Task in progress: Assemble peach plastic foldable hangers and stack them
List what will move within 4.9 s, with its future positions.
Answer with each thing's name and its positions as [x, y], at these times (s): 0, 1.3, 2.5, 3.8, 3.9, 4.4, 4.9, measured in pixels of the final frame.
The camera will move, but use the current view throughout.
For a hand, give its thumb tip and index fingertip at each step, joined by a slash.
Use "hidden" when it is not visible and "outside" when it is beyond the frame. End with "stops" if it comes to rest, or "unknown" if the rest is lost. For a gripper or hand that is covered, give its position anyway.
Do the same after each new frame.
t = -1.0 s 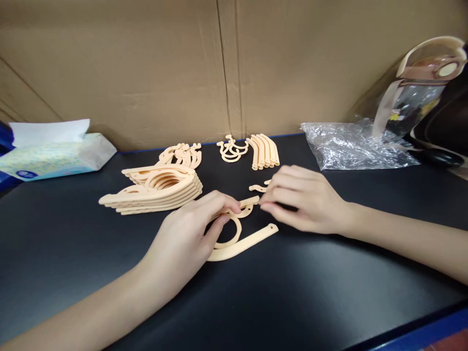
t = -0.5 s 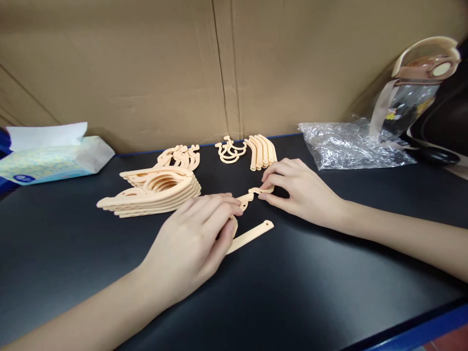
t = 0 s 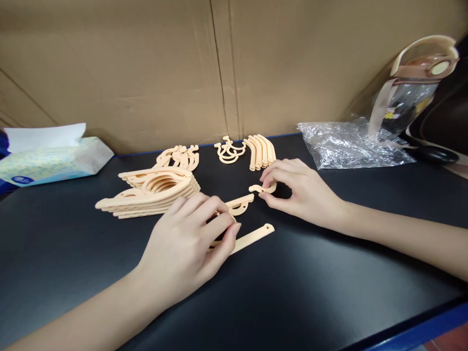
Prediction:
peach foldable hanger: [237, 232] [232, 229] [233, 236] [232, 218] [233, 218] [234, 220] [237, 218]
small peach hanger end hook: [267, 188] [267, 188] [262, 190] [267, 200] [267, 200] [269, 203] [269, 203]
left hand: [233, 221]/[232, 231] [223, 229]/[229, 221] [243, 241]/[239, 246] [238, 226]/[236, 227] [238, 225]/[236, 228] [239, 225]/[237, 230] [238, 227]/[235, 236]
right hand: [263, 191]/[269, 193] [263, 192]/[266, 193] [266, 189]/[263, 197] [253, 213]/[273, 212] [254, 214]/[273, 213] [255, 213]/[273, 214] [254, 216]/[263, 215]

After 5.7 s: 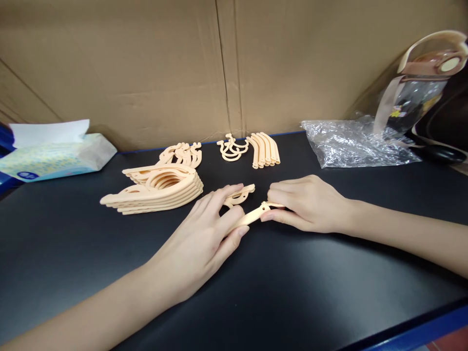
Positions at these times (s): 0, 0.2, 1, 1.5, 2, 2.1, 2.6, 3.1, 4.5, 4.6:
small peach hanger end hook: [275, 205] [276, 207] [279, 209] [281, 210] [281, 211] [281, 213] [282, 214] [284, 220] [276, 186] [275, 187]
left hand: [243, 225]/[241, 234] [243, 225]/[244, 234] [243, 226]/[243, 234] [243, 226]/[241, 236] [243, 227]/[242, 236] [243, 227]/[242, 236] [243, 225]/[240, 218] [256, 239]/[246, 204] [255, 236]/[244, 210] [254, 234]/[244, 205]
right hand: [262, 217]/[278, 212] [262, 218]/[279, 210] [261, 216]/[282, 213] [260, 219]/[283, 215] [260, 219]/[284, 215] [261, 218]/[283, 216] [261, 220]/[285, 217] [261, 239]/[280, 223] [258, 192]/[263, 168] [258, 194]/[260, 171]

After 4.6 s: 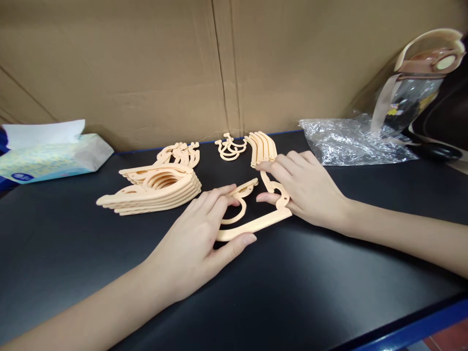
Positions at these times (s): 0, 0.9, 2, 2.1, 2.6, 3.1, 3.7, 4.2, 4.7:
peach foldable hanger: [235, 218] [236, 218] [238, 215] [239, 215] [240, 215] [240, 214] [243, 217] stops
small peach hanger end hook: [273, 186] [245, 203] [259, 219] [261, 220] [267, 213] [269, 211] [269, 213] [268, 211] [271, 208]
left hand: [252, 234]/[243, 205] [255, 241]/[236, 194] [255, 240]/[238, 207] [254, 238]/[239, 205] [252, 235]/[238, 203] [252, 234]/[240, 204] [248, 231]/[243, 197] [247, 230]/[245, 197] [247, 233]/[245, 202]
right hand: [256, 193]/[258, 171] [267, 210]/[249, 212] [263, 232]/[253, 228] [262, 231]/[253, 224] [261, 233]/[252, 216] [261, 226]/[266, 219] [260, 227]/[261, 220] [259, 228]/[267, 220] [259, 215]/[264, 213]

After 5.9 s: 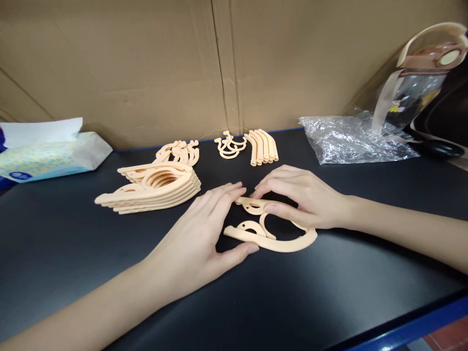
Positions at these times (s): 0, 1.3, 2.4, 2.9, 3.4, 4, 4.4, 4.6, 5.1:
peach foldable hanger: [269, 226] [255, 206] [251, 207] [253, 211] [250, 209] [249, 209] stops
small peach hanger end hook: [250, 226] [240, 211] [237, 217] [240, 221] [238, 220] [236, 220] [236, 220] [235, 219] [233, 223]
left hand: [253, 242]/[249, 195] [249, 228]/[239, 193] [243, 221]/[241, 188] [256, 235]/[244, 192] [246, 229]/[242, 192] [251, 231]/[241, 195] [252, 233]/[241, 193] [250, 231]/[243, 192] [253, 235]/[248, 189]
right hand: [261, 210]/[256, 202] [264, 191]/[253, 178] [263, 196]/[252, 178] [262, 195]/[253, 180] [265, 195]/[253, 178] [265, 193]/[254, 175] [265, 194]/[255, 177] stops

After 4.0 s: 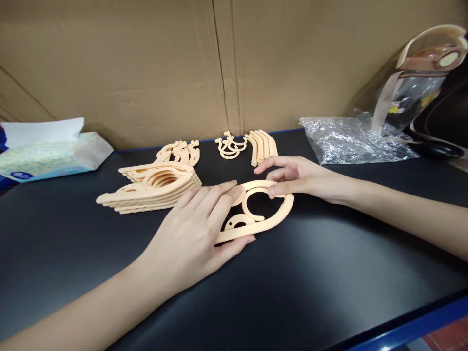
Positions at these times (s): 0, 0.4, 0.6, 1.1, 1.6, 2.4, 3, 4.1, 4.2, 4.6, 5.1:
peach foldable hanger: [249, 209] [249, 209] [249, 208] [248, 210] [245, 216] [185, 154] [149, 173] stops
small peach hanger end hook: [237, 219] [237, 219] [236, 218] [234, 222] [231, 227] [164, 171] [126, 181] stops
left hand: [251, 231]/[242, 195] [253, 232]/[242, 193] [251, 231]/[244, 192] [254, 235]/[249, 189] [255, 240]/[252, 190] [192, 174]/[192, 126] [140, 188]/[145, 153] [147, 191]/[151, 157] [147, 191]/[152, 157] [140, 186]/[151, 152] [134, 193]/[142, 159]
right hand: [266, 193]/[255, 175] [266, 194]/[256, 177] [266, 195]/[255, 177] [265, 197]/[256, 179] [259, 205]/[253, 188] [262, 174]/[257, 184] [259, 185]/[255, 190] stops

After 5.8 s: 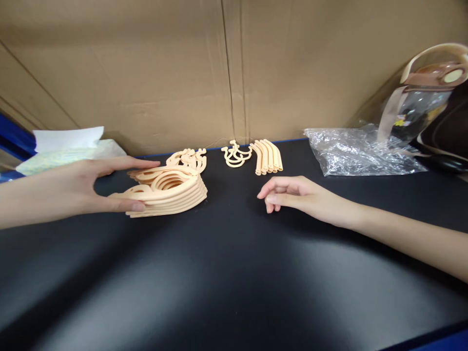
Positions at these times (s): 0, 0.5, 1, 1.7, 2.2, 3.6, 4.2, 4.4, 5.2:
left hand: [146, 199]/[153, 165] [143, 199]/[149, 165] [150, 198]/[153, 166] [156, 186]/[151, 178] [157, 174]/[156, 169] [227, 248]/[243, 225] stops
right hand: [266, 197]/[261, 203] [266, 198]/[261, 203] [267, 198]/[261, 203] [266, 198]/[261, 203] [266, 198]/[261, 204] [279, 152]/[279, 148] [264, 148]/[270, 145] [265, 146]/[271, 144] [261, 151]/[252, 133]

